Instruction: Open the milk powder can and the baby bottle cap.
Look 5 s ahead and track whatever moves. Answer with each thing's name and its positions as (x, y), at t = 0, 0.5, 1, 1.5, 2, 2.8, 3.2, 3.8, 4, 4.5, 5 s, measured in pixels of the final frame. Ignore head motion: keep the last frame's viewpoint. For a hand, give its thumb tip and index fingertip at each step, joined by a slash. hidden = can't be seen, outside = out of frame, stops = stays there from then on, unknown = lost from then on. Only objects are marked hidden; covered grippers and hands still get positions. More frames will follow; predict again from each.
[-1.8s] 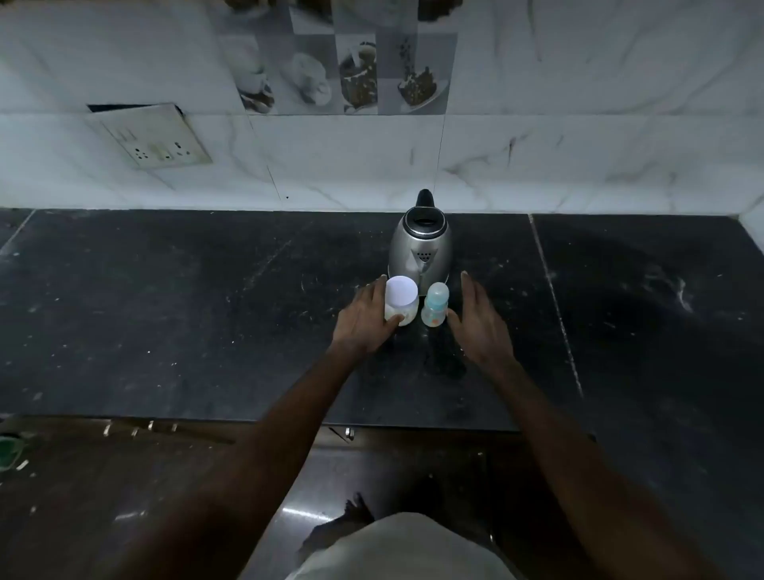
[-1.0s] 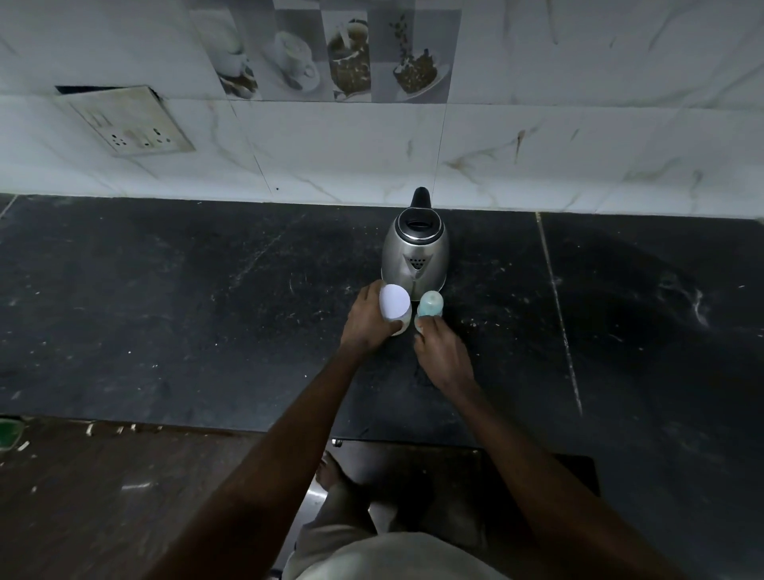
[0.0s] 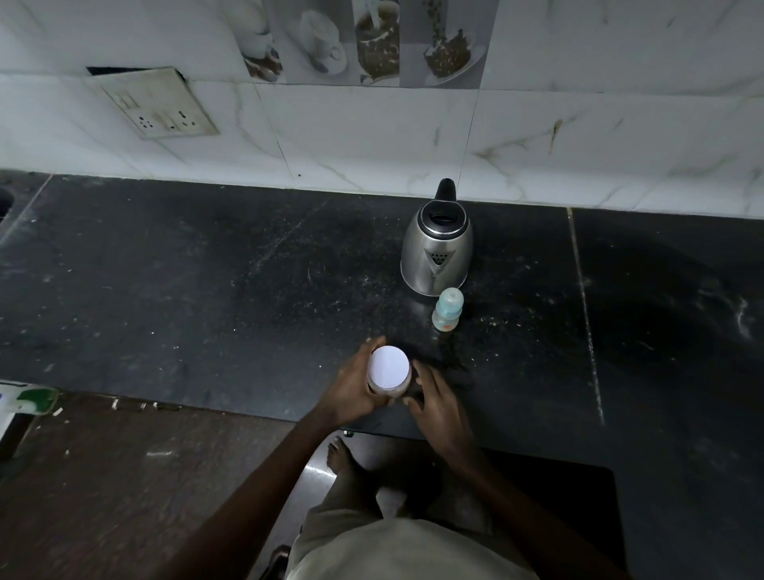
round lavender-white jar lid: (388, 366) (402, 372) (402, 372) (402, 372) (398, 366) (393, 368) (393, 368) (394, 367) (396, 371) (398, 370) (374, 333)
small clear baby bottle: (445, 319) (449, 320) (452, 380) (447, 389) stops
clear dome bottle cap: (451, 299) (451, 299) (462, 364) (456, 374) stops
blue bottle ring with nipple: (449, 309) (449, 312) (457, 373) (452, 382) stops
left hand: (396, 397)/(380, 338) (450, 328)/(437, 303) (429, 377)/(417, 319) (399, 395)/(386, 345) (401, 397)/(386, 337) (404, 387)/(389, 347) (405, 387)/(379, 353) (401, 385)/(390, 346) (402, 388)/(403, 343) (395, 393)/(416, 342) (391, 348)/(369, 306)
right hand: (406, 404)/(414, 364) (450, 328)/(458, 298) (458, 390)/(465, 359) (451, 402)/(461, 370) (462, 395)/(490, 353) (380, 392)/(414, 346) (379, 389)/(409, 344) (383, 377)/(407, 347) (383, 381)/(406, 348) (383, 382)/(410, 346) (374, 392)/(407, 347)

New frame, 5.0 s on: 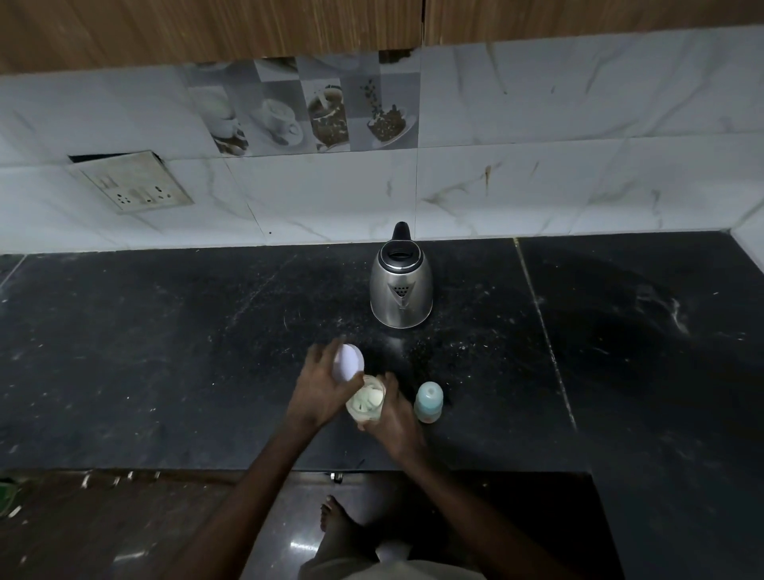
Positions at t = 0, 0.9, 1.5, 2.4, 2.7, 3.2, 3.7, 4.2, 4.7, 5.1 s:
round lavender-white jar lid: (347, 362) (329, 406) stops
left hand: (365, 375)/(342, 340) (345, 418)/(310, 392) (418, 417)/(410, 372) (445, 406)/(434, 394) (444, 406)/(431, 393) (443, 413)/(432, 388) (439, 410)/(433, 392) (444, 405)/(435, 395) (444, 404)/(438, 393) (447, 407)/(437, 389)
right hand: (356, 425)/(383, 377) (361, 426)/(384, 370) (447, 380)/(445, 337) (437, 413)/(420, 374) (433, 409)/(419, 388) (430, 412)/(423, 361) (436, 399)/(425, 396) (440, 402)/(421, 383) (436, 391)/(425, 385) (439, 404)/(422, 381)

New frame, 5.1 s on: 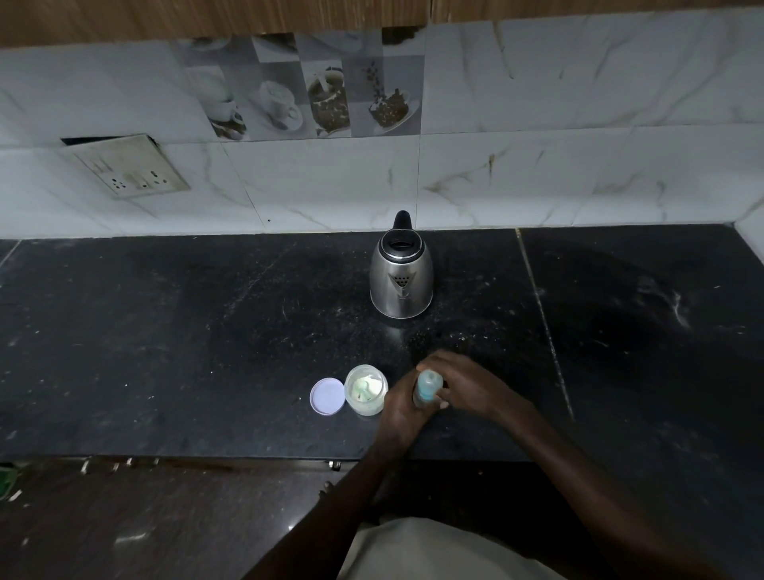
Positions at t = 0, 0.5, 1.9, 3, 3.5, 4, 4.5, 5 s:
clear dome bottle cap: (430, 381) (427, 383) (470, 393) hidden hidden (470, 395) stops
blue bottle ring with nipple: (427, 391) (424, 391) (428, 386) (424, 383) (422, 385) (486, 355) (503, 389) (496, 396)
left hand: (446, 398)/(437, 379) (438, 396)/(434, 382) (445, 400)/(433, 371) (428, 396)/(429, 378) (435, 396)/(422, 370) (442, 402)/(421, 368) stops
right hand: (438, 395)/(422, 371) (429, 399)/(426, 373) (479, 405)/(466, 377) (418, 406)/(425, 380) (425, 391)/(419, 351) (481, 369)/(484, 340) (496, 403)/(502, 380) (497, 415)/(501, 383)

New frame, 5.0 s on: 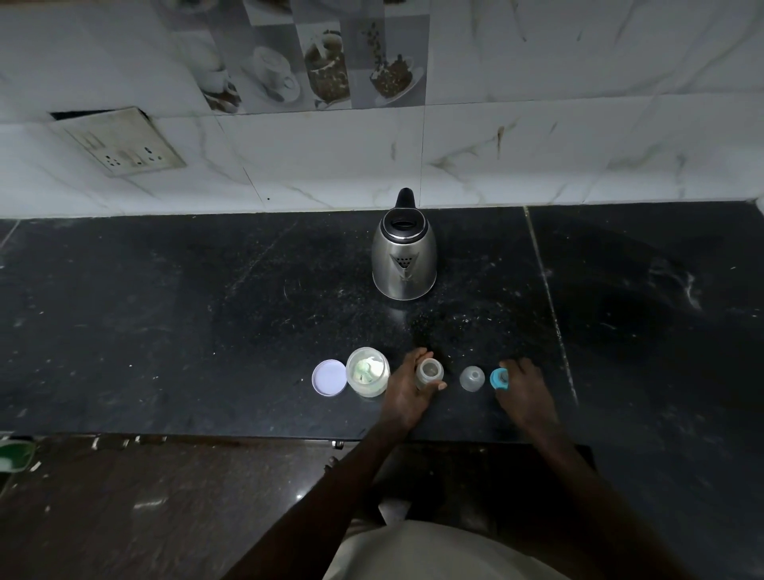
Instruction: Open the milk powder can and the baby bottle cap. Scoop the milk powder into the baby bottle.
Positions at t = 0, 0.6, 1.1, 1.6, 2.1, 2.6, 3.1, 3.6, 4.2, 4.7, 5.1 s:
milk powder jar: (368, 372) (368, 372) (362, 373) (363, 372) (370, 377) (375, 383) (376, 380) (381, 383) (385, 386) (386, 382) (381, 377)
small pale green scoop: (365, 372) (365, 372) (365, 372) hidden hidden hidden hidden hidden (390, 387) (390, 385) (395, 380)
left hand: (443, 386)/(422, 352) (433, 372)/(414, 332) (372, 397)/(343, 345) (368, 393)/(372, 370) (375, 397)/(379, 356) (381, 402)/(380, 363) (380, 399)/(383, 359) (385, 398)/(391, 361) (390, 406)/(390, 363) (385, 409)/(388, 359) (378, 406)/(379, 356)
right hand: (499, 398)/(504, 366) (496, 367)/(510, 339) (381, 371)/(369, 367) (370, 382)/(377, 391) (392, 418)/(387, 391) (403, 415)/(398, 407) (392, 417)/(386, 400) (408, 426)/(400, 414) (411, 431)/(405, 419) (397, 391)/(393, 389) (407, 389)/(404, 387)

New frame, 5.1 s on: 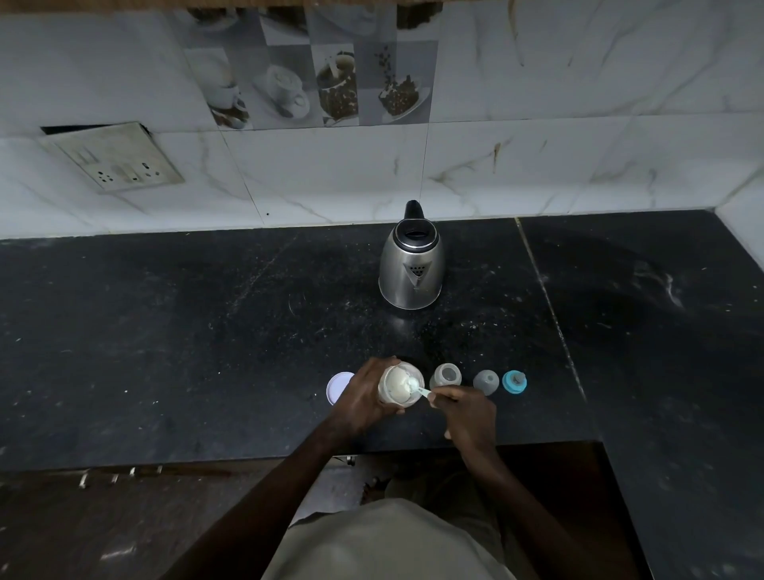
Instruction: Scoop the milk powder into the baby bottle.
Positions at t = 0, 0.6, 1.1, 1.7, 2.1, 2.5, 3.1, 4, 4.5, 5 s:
small pale green scoop: (417, 387) (465, 369) (467, 376) (462, 378) (455, 378) (456, 378) (455, 374) (404, 372) (397, 376) (392, 379)
left hand: (400, 415)/(398, 364) (399, 401)/(383, 343) (452, 393)/(449, 337) (453, 385)/(437, 334) (452, 389)/(437, 335) (451, 388)/(439, 339) (452, 386)/(440, 339) (370, 364)/(364, 343) (374, 369)/(368, 348) (408, 304)/(387, 277)
right hand: (432, 395)/(429, 393) (482, 381)/(482, 377) (480, 384)/(478, 381) (475, 389)/(474, 390) (465, 415)/(468, 395) (467, 412)/(473, 390) (470, 406)/(472, 390) (421, 375)/(419, 376) (400, 401)/(396, 388) (445, 303)/(441, 308)

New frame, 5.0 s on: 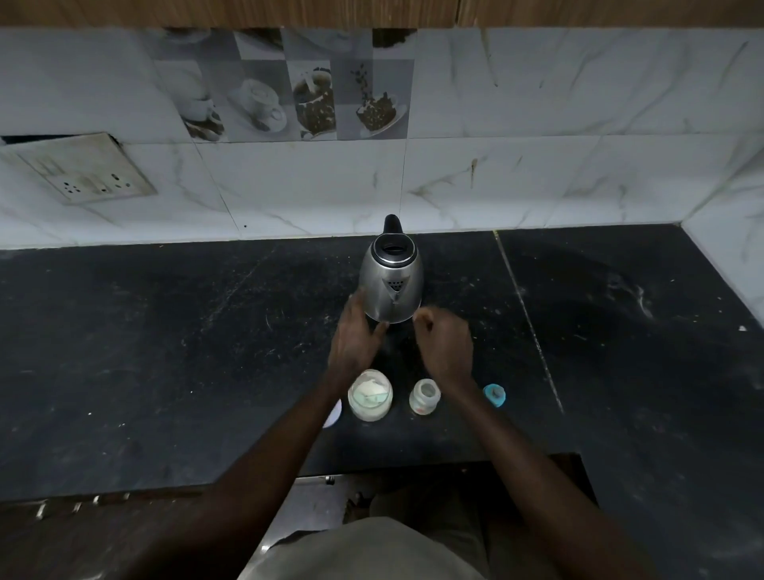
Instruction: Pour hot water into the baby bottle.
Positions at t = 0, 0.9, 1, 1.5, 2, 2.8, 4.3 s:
steel electric kettle: (392, 276) (392, 277) (392, 276) (393, 276) (396, 281) (419, 281) (429, 316)
left hand: (386, 320)/(365, 292) (391, 301)/(372, 253) (390, 301)/(373, 253) (391, 302)/(369, 254) (396, 314)/(371, 257) (415, 312)/(390, 256) (419, 356)/(416, 297)
right hand: (422, 319)/(418, 324) (388, 222)/(391, 245) (384, 222)/(387, 244) (374, 221)/(382, 244) (382, 230)/(388, 246) (406, 240)/(410, 249) (431, 306)/(435, 291)

